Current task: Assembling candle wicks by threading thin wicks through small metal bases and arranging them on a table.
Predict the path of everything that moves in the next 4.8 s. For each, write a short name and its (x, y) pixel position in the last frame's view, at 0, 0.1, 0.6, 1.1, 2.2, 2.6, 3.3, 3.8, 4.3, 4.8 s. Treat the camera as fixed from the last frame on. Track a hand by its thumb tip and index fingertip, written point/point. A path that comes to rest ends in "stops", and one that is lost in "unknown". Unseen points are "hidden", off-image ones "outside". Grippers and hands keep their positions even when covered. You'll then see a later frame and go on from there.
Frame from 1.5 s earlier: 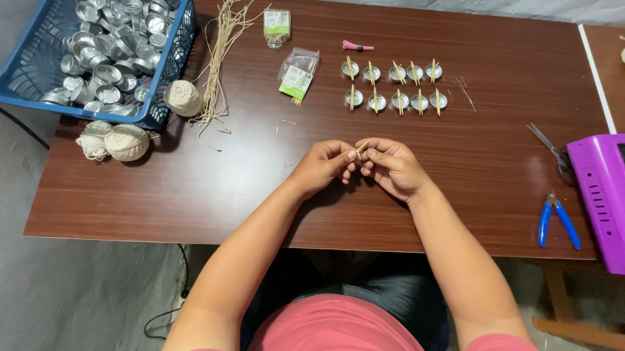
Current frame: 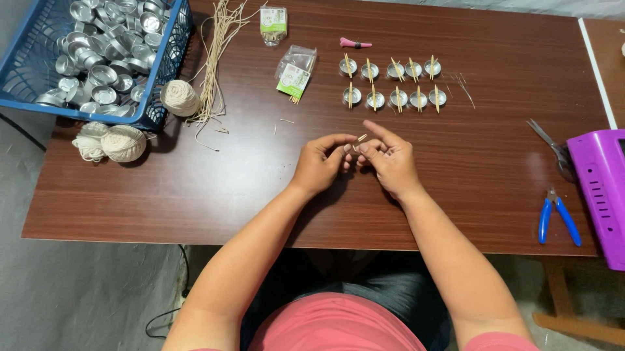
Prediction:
pair of small wooden sticks with wire tie: (355, 143) (354, 143) (354, 142) (356, 151) (358, 142) (356, 147) (359, 152) (359, 158) (363, 158) (364, 160)
left hand: (347, 146)/(354, 137) (346, 145)/(353, 137) (345, 146)/(352, 139) (349, 156)/(361, 149) (350, 145)/(356, 139) (351, 147)/(357, 141) (353, 152)/(359, 145) (354, 157)/(361, 152) (356, 157)/(363, 153) (353, 161)/(365, 159)
right hand: (361, 147)/(366, 124) (361, 148)/(370, 116) (363, 148)/(358, 143) (364, 146)/(365, 136) (359, 145)/(370, 138) (363, 144)/(366, 141) (366, 150)/(364, 144) (364, 154)/(364, 153) (367, 153)/(368, 156) (368, 154)/(369, 158)

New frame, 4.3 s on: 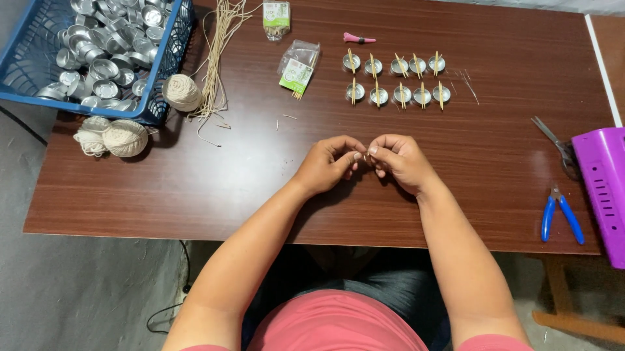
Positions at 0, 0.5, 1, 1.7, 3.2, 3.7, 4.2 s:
right hand: (370, 150)/(370, 153) (370, 151)/(371, 155) (363, 150)/(362, 147) (359, 148)/(358, 144) (362, 150)/(361, 146) (366, 149)/(365, 145) (365, 156)/(364, 155)

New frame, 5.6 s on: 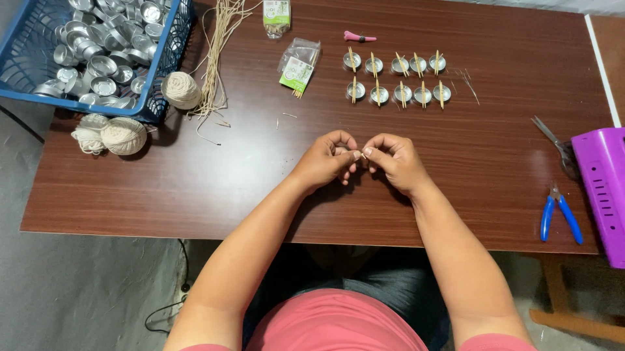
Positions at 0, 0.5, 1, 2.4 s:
pair of small wooden sticks with wire tie: (362, 154) (362, 149) (364, 145) (361, 140)
left hand: (358, 154)/(357, 148) (359, 151)/(361, 146) (354, 148)/(357, 144) (333, 121)/(329, 106)
right hand: (364, 149)/(363, 151) (367, 142)/(367, 146) (367, 145)/(365, 140) (375, 138)/(374, 140)

